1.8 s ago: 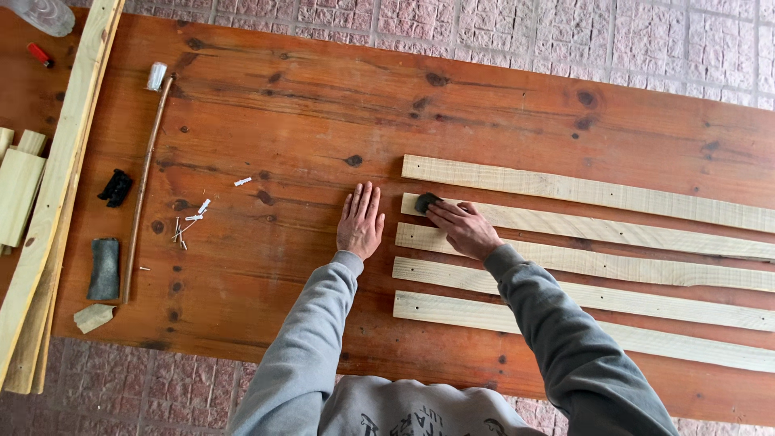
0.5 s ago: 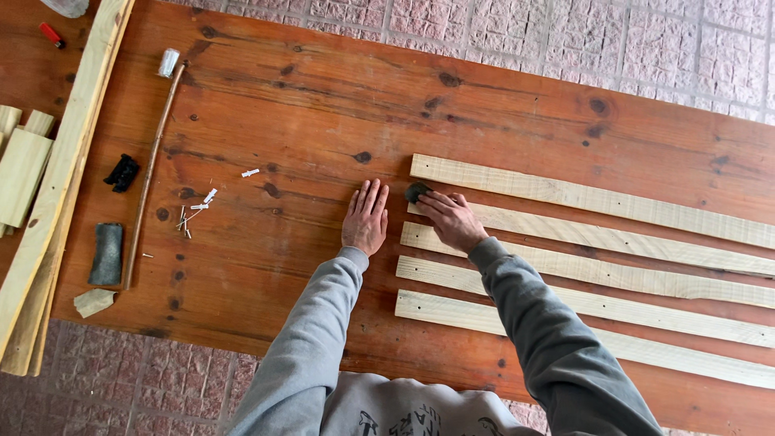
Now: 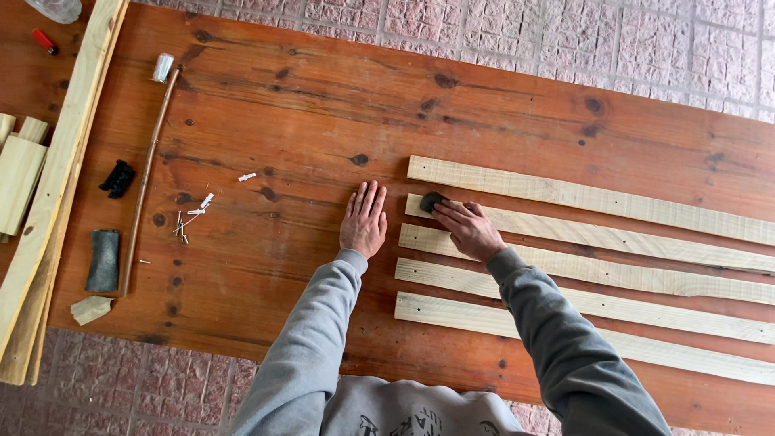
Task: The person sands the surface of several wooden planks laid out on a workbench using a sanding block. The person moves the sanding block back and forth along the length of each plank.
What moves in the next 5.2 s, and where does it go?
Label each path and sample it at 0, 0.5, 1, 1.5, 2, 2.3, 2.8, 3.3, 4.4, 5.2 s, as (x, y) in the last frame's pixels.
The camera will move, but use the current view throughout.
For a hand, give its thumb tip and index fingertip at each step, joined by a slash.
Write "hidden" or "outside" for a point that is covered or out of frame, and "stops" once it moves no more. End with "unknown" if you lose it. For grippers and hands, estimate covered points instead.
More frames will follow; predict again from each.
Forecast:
small dark sanding pad: (432, 203) (408, 208) (424, 195) (422, 208) (417, 196) (422, 211) (422, 195) (437, 203) (443, 213) (470, 215)
left hand: (383, 214)/(385, 187) (384, 214)/(386, 186) (384, 214)/(386, 187) (384, 214)/(386, 187) (383, 213)/(385, 186) (383, 213)/(386, 187) (383, 214)/(385, 186) (383, 214)/(385, 187) (384, 215)/(386, 188) (407, 217)/(413, 193)
right hand: (453, 231)/(435, 216) (433, 234)/(412, 222) (442, 228)/(424, 208) (441, 238)/(423, 221) (435, 227)/(417, 208) (444, 241)/(423, 224) (441, 224)/(424, 207) (457, 231)/(440, 216) (465, 244)/(446, 227) (489, 247)/(470, 228)

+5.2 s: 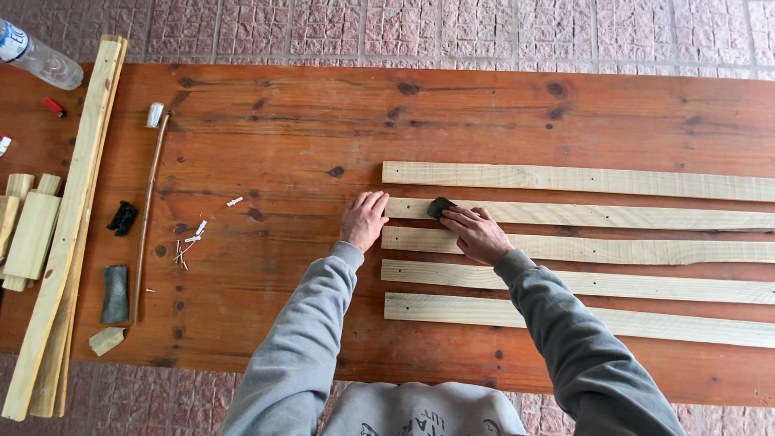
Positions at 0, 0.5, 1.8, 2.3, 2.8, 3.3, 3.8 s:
small dark sanding pad: (441, 208) (439, 206) (421, 202) (405, 209) (419, 196) (413, 209) (412, 198)
right hand: (463, 237)/(442, 221) (462, 235)/(442, 218) (445, 230)/(425, 214) (430, 239)/(409, 222) (440, 228)/(422, 209) (433, 242)/(414, 226) (422, 230)/(412, 213)

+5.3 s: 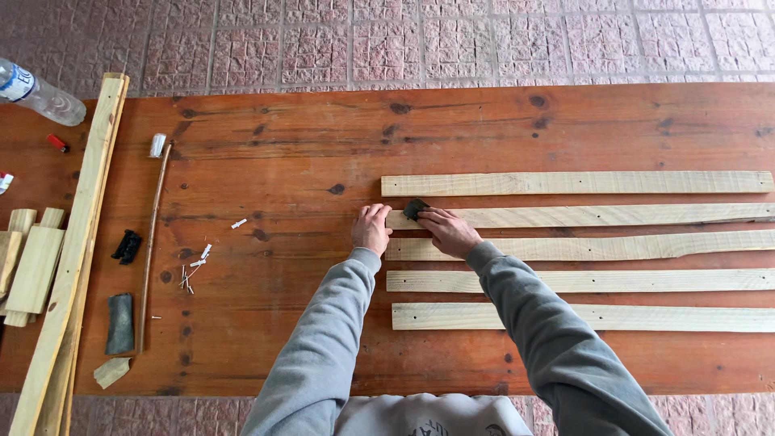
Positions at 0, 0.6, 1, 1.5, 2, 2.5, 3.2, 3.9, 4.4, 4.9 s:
small dark sanding pad: (415, 210) (429, 223) (456, 219) (461, 212) (430, 215) (451, 212) (453, 218) (441, 224) (443, 206) (447, 222)
left hand: (391, 232)/(390, 211) (391, 232)/(390, 211) (411, 233)/(411, 210) stops
right hand: (435, 236)/(420, 223) (449, 251)/(432, 237) (476, 245)/(459, 231) (483, 239)/(465, 224) (454, 241)/(436, 229) (474, 238)/(454, 225) (476, 246)/(456, 230) (465, 250)/(445, 238) (462, 233)/(446, 218) (470, 250)/(451, 237)

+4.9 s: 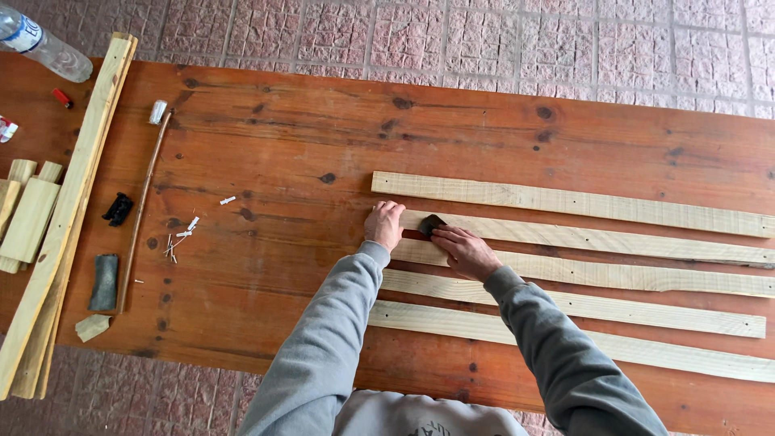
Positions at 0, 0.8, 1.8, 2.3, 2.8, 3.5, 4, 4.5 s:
small dark sanding pad: (431, 225) (426, 223) (476, 222) (478, 226) (478, 227) (453, 227) (472, 221) (452, 227)
left hand: (400, 230)/(404, 212) (400, 231)/(403, 213) (432, 233)/(435, 212) stops
right hand: (450, 256)/(434, 241) (443, 253)/(427, 237) (493, 252)/(477, 234) (496, 257)/(480, 239) (497, 256)/(481, 240) (468, 254)/(454, 241) (484, 250)/(471, 234) (469, 253)/(455, 242)

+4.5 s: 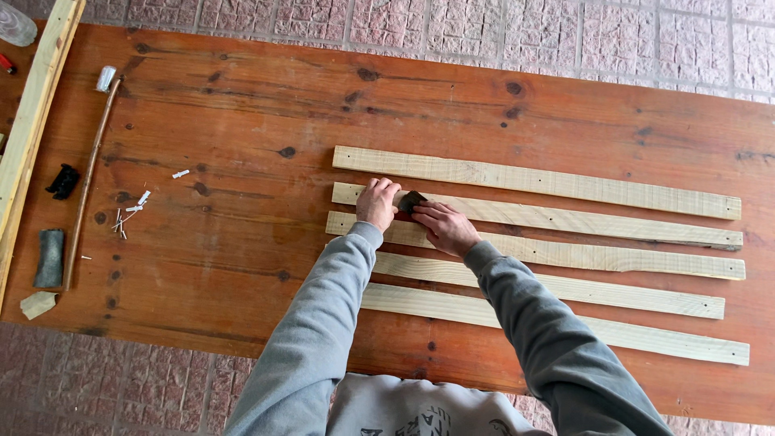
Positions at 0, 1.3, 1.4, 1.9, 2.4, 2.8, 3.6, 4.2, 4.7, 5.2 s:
small dark sanding pad: (412, 202) (429, 205) (435, 202) (410, 196) (430, 203) (421, 191) (460, 203) (481, 206) (474, 202) (453, 204)
left hand: (396, 210)/(399, 192) (396, 212)/(398, 192) (397, 212)/(399, 192) (397, 211)/(399, 191) (397, 211)/(399, 191) (398, 211)/(399, 191) (413, 214)/(413, 189) (430, 215)/(432, 196) stops
right hand: (428, 229)/(415, 218) (447, 231)/(432, 220) (452, 226)/(438, 215) (427, 223)/(413, 210) (447, 232)/(433, 218) (433, 218)/(421, 204) (473, 234)/(459, 218) (492, 237)/(479, 220) (486, 231)/(472, 214) (471, 231)/(456, 218)

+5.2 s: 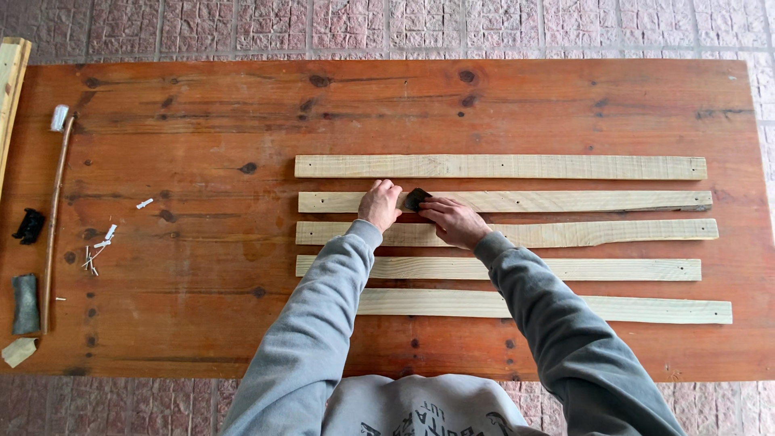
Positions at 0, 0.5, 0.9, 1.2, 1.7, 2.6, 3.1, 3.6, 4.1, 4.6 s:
small dark sanding pad: (417, 200) (432, 198) (414, 196) (417, 206) (430, 192) (434, 197) (411, 205) (433, 197) (408, 202) (432, 204)
right hand: (438, 225)/(421, 214) (455, 224)/(437, 210) (435, 220)/(419, 208) (440, 231)/(422, 221) (449, 219)/(432, 204) (453, 224)/(436, 209) (430, 233)/(414, 219) (452, 224)/(435, 209) (428, 230)/(412, 214) (447, 236)/(430, 218)

